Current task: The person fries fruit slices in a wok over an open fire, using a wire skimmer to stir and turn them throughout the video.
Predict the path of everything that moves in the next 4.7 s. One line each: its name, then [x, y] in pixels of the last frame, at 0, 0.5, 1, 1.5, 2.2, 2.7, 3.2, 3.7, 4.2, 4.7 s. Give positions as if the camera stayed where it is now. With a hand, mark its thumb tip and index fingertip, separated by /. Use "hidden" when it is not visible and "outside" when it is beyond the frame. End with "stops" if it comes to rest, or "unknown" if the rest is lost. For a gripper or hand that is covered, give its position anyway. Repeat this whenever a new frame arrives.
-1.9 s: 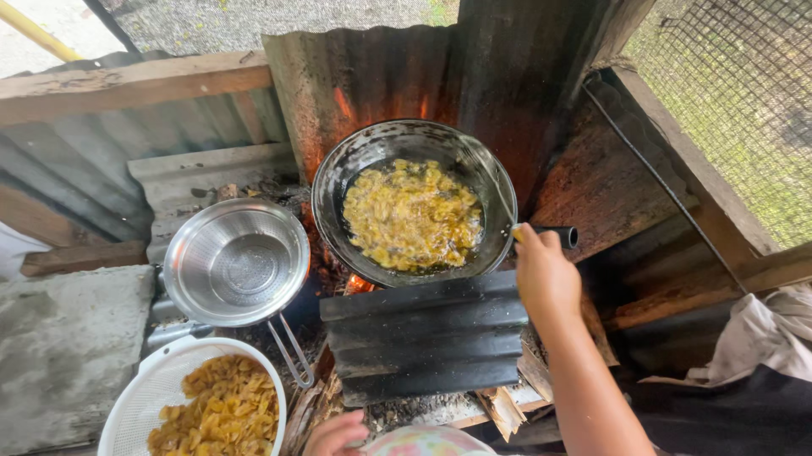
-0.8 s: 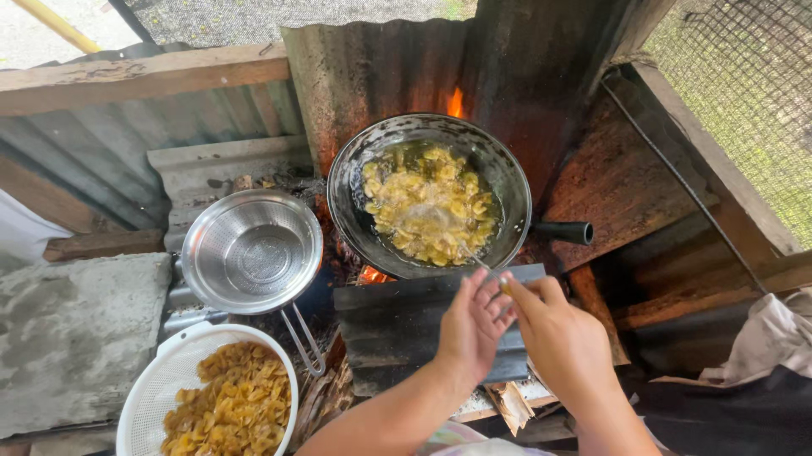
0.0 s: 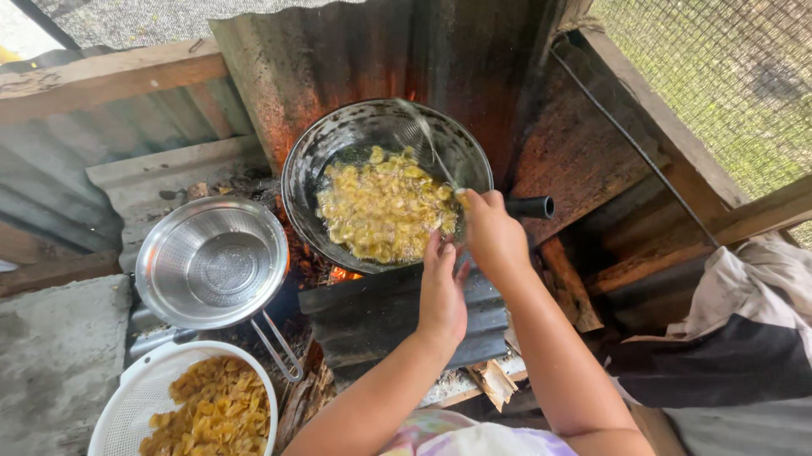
wire skimmer with yellow handle: [439, 160] [428, 214] [451, 235] [463, 196] [432, 232] [451, 221] [435, 175] [443, 235] [445, 216] [443, 183]
left hand: [446, 249]/[439, 229] [467, 277]/[472, 258] [473, 296]/[473, 274] [467, 272]/[456, 244] [460, 284]/[467, 268] [485, 296]/[477, 275] [449, 259]/[436, 233] [462, 283]/[460, 271] [482, 300]/[472, 272] [458, 277]/[443, 249]
right hand: [469, 213]/[468, 193] [471, 263]/[456, 228] [517, 320]/[497, 268] [484, 243]/[479, 222] [486, 294]/[466, 253] [496, 293]/[484, 250] [475, 223]/[474, 205] [505, 300]/[480, 258] [493, 271]/[482, 245] [481, 244]/[482, 224]

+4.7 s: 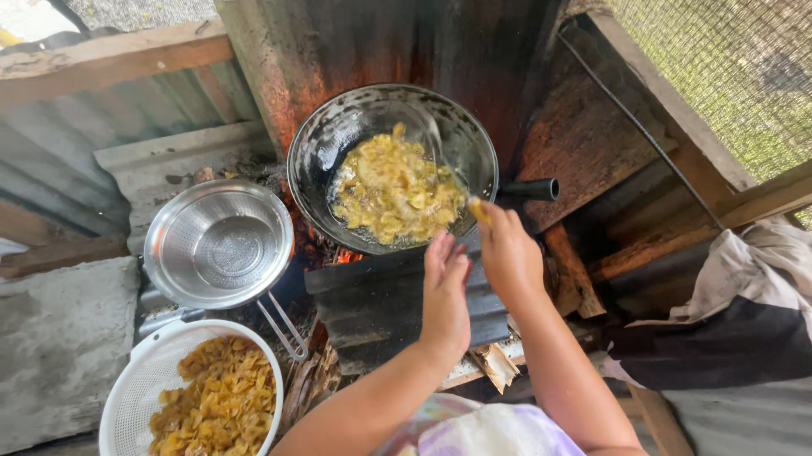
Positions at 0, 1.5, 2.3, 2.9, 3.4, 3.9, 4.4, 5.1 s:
wire skimmer with yellow handle: [447, 167] [489, 174] [438, 211] [454, 217] [480, 169] [439, 165] [428, 200] [443, 201]
left hand: [459, 260]/[445, 234] [486, 277]/[476, 249] [460, 257]/[452, 238] [485, 281]/[475, 259] [486, 268]/[467, 235] [459, 244]/[447, 222] [479, 263]/[476, 241] [480, 283]/[466, 258]
right hand: [484, 229]/[485, 209] [520, 233]/[520, 214] [494, 260]/[476, 234] [504, 285]/[488, 244] [510, 220]/[509, 201] [464, 199]/[468, 181] [475, 253]/[463, 221] [493, 263]/[482, 230]

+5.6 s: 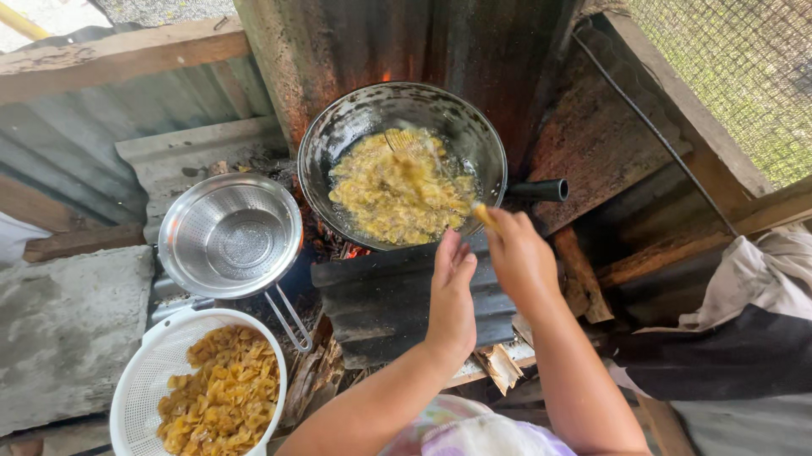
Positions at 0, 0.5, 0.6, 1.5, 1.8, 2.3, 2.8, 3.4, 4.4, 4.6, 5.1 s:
wire skimmer with yellow handle: [444, 185] [441, 208] [435, 211] [475, 211] [454, 202] [425, 189] [459, 224] [451, 202] [452, 231] [459, 215] [479, 228]
left hand: [469, 259]/[456, 233] [461, 260]/[453, 239] [466, 263]/[457, 242] [478, 285]/[475, 260] [471, 274]/[469, 249] [458, 265]/[450, 242] [479, 281]/[472, 259] [467, 277]/[459, 252] [491, 293]/[486, 270] [496, 299]/[487, 276] [506, 293]/[497, 266]
right hand: [489, 233]/[490, 213] [490, 257]/[482, 231] [489, 264]/[476, 237] [516, 254]/[516, 232] [490, 248]/[491, 228] [471, 236]/[462, 215] [513, 291]/[502, 262] [492, 244]/[493, 226] [510, 303]/[494, 266] [506, 285]/[494, 246] [547, 294]/[530, 263]

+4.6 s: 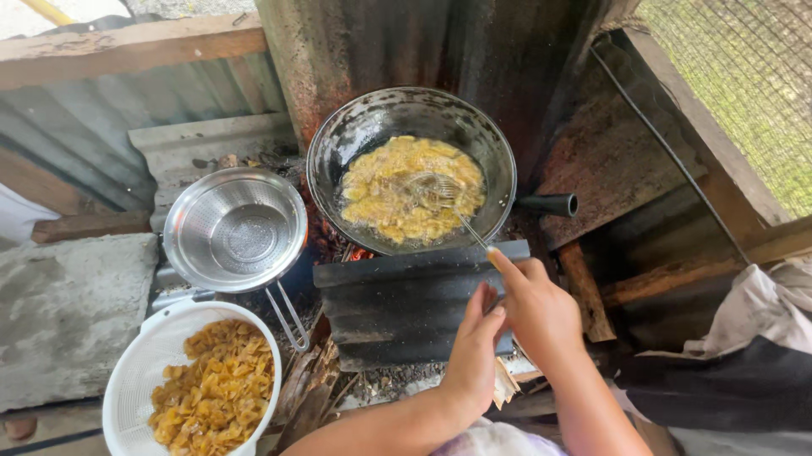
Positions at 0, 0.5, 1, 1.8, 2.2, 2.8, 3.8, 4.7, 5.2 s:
wire skimmer with yellow handle: [462, 222] [481, 236] [479, 203] [434, 223] [451, 231] [488, 183] [446, 213] [458, 184] [456, 237]
left hand: [496, 307]/[487, 284] [506, 302]/[498, 275] [483, 295]/[482, 269] [464, 290]/[473, 273] [481, 304]/[487, 278] [475, 299]/[471, 273] [488, 295]/[478, 274] [475, 278]/[470, 252] [481, 302]/[471, 275]
right hand: [507, 295]/[495, 254] [548, 306]/[531, 273] [500, 252]/[501, 229] [481, 279]/[469, 242] [503, 294]/[491, 260] [518, 250]/[520, 229] [491, 269]/[479, 243] [491, 235]/[494, 216] [506, 294]/[496, 266]

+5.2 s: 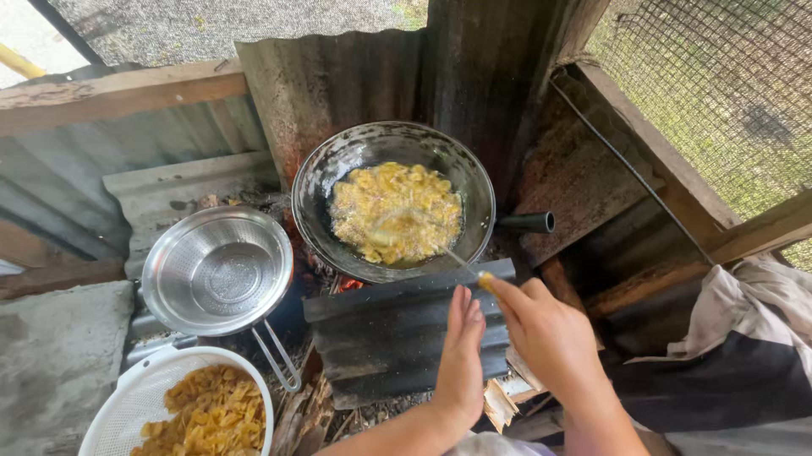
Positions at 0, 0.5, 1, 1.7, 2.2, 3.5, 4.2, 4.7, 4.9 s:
wire skimmer with yellow handle: [447, 252] [445, 253] [433, 240] [439, 245] [465, 224] [437, 241] [433, 225] [417, 226] [428, 237]
left hand: [473, 314]/[461, 290] [499, 331]/[484, 299] [452, 291]/[442, 267] [456, 282]/[478, 275] [469, 288]/[475, 274] [475, 296]/[482, 287] [453, 273]/[450, 254] [444, 280]/[444, 265] [461, 291]/[469, 273]
right hand: [497, 303]/[486, 278] [499, 326]/[487, 293] [467, 282]/[464, 258] [482, 300]/[463, 263] [508, 281]/[499, 252] [495, 299]/[478, 272] [472, 261]/[470, 241] [473, 282]/[458, 255] [470, 285]/[451, 257]

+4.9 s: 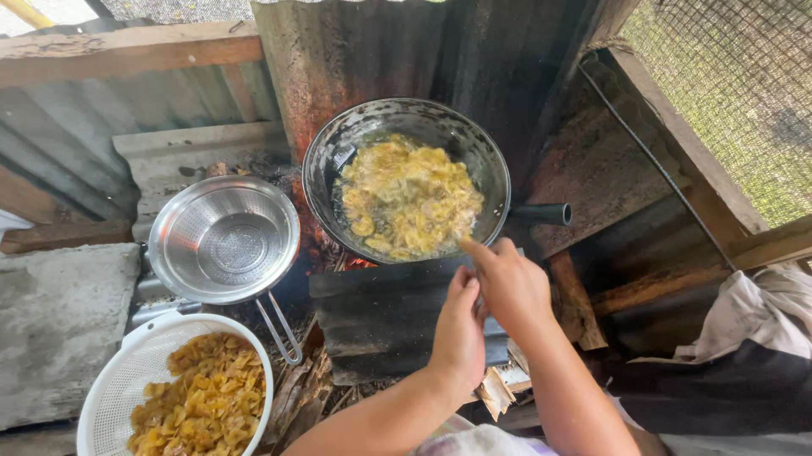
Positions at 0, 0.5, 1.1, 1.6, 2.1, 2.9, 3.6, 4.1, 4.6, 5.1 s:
wire skimmer with yellow handle: [441, 220] [476, 203] [454, 174] [437, 217] [466, 241] [469, 179] [453, 227] [484, 243] [485, 209] [428, 191]
left hand: [473, 277]/[481, 259] [495, 297]/[490, 271] [474, 270]/[460, 250] [496, 293]/[494, 261] [507, 303]/[499, 281] [481, 288]/[478, 268] [476, 301]/[487, 284] [518, 295]/[515, 285] [513, 287]/[496, 261] [474, 261]/[465, 238]
right hand: [482, 272]/[464, 241] [519, 262]/[514, 238] [480, 215]/[479, 197] [487, 269]/[468, 236] [535, 315]/[520, 281] [501, 241]/[504, 220] [496, 281]/[487, 254] [553, 303]/[540, 272] [522, 255]/[524, 235] [471, 240]/[461, 214]

